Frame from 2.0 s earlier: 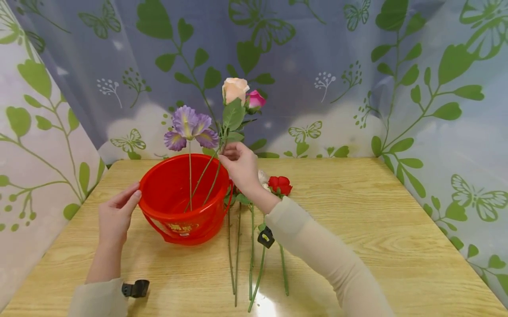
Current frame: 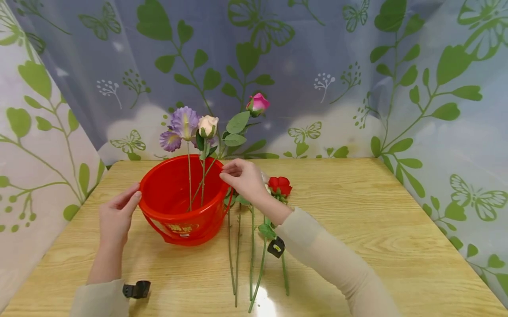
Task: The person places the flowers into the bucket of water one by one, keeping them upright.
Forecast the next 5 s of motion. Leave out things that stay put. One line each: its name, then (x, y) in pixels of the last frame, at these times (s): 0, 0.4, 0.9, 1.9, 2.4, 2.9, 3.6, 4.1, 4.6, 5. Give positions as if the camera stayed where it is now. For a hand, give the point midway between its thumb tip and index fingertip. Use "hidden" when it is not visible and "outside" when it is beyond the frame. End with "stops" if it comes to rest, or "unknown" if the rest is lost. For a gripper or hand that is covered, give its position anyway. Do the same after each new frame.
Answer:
open red rose with leaves: (279, 222) (279, 222) (279, 222) (279, 222) (279, 222) (279, 222) (278, 221) (281, 218) (288, 206) (291, 188)
right hand: (224, 172) (247, 183) (268, 200) (285, 230) (284, 236) (280, 235) (277, 236) (281, 231) (286, 221) (287, 206)

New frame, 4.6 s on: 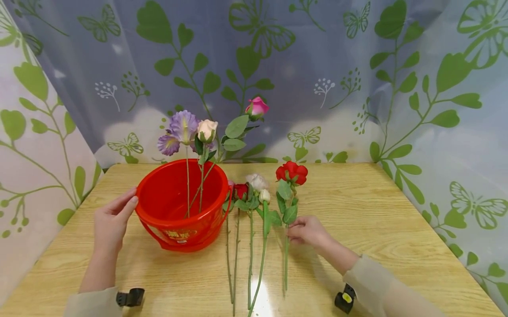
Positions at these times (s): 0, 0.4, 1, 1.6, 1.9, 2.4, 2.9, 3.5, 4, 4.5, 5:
open red rose with leaves: (287, 213) (291, 195) (284, 172) (261, 157) (249, 148) (234, 135) (229, 128) (214, 132) (203, 141) (192, 147) (189, 152)
right hand: (285, 227) (287, 212) (278, 195) (257, 179) (246, 174) (229, 161) (220, 149) (208, 161) (201, 173) (194, 178) (192, 182)

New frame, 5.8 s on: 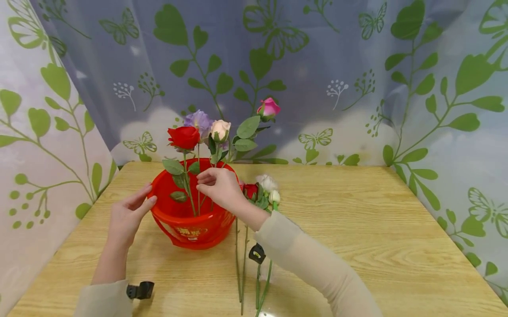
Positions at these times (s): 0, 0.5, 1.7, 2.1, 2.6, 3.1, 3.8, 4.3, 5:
white tulip: (273, 247) (273, 247) (273, 247) (273, 247) (273, 247) (276, 240) (274, 240) (284, 232) (288, 202)
right hand: (200, 183) (216, 187) (270, 214) (277, 226) (278, 238) (273, 240) (271, 240) (279, 231) (280, 205)

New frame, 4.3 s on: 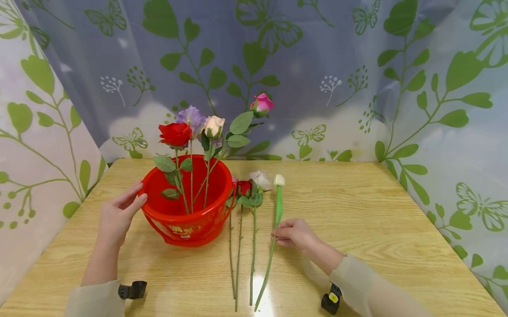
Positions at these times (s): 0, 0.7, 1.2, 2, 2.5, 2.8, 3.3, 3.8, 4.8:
white tulip: (276, 229) (279, 198) (273, 177) (261, 143) (249, 128) (242, 128) (228, 139) (209, 148) (199, 154)
right hand: (273, 228) (274, 202) (269, 183) (254, 148) (243, 134) (235, 139) (222, 157) (206, 168) (201, 173)

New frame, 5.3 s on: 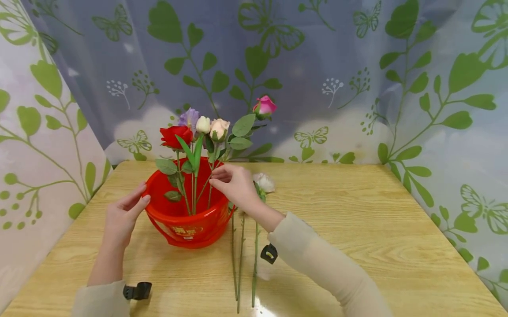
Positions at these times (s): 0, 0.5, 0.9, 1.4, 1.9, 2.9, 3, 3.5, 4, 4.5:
large white rose: (257, 228) (257, 228) (257, 228) (257, 228) (257, 228) (256, 227) (256, 227) (256, 227) (258, 225) (265, 215)
right hand: (213, 177) (237, 187) (253, 199) (260, 213) (260, 219) (255, 220) (255, 220) (256, 221) (259, 217) (265, 210)

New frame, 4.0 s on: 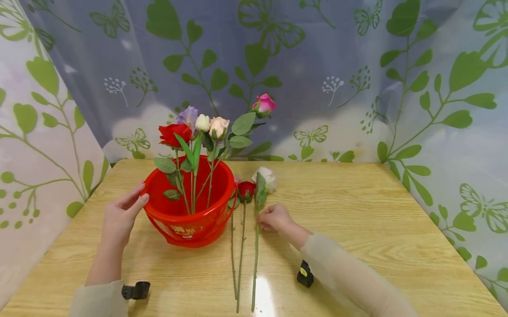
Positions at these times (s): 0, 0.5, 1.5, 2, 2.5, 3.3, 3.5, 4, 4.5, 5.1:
large white rose: (258, 224) (265, 214) (271, 177) (264, 140) (250, 128) (230, 148) (225, 155) (215, 162) (209, 162) (213, 161)
right hand: (258, 216) (264, 209) (270, 173) (264, 141) (250, 127) (231, 151) (225, 159) (216, 166) (209, 169) (210, 172)

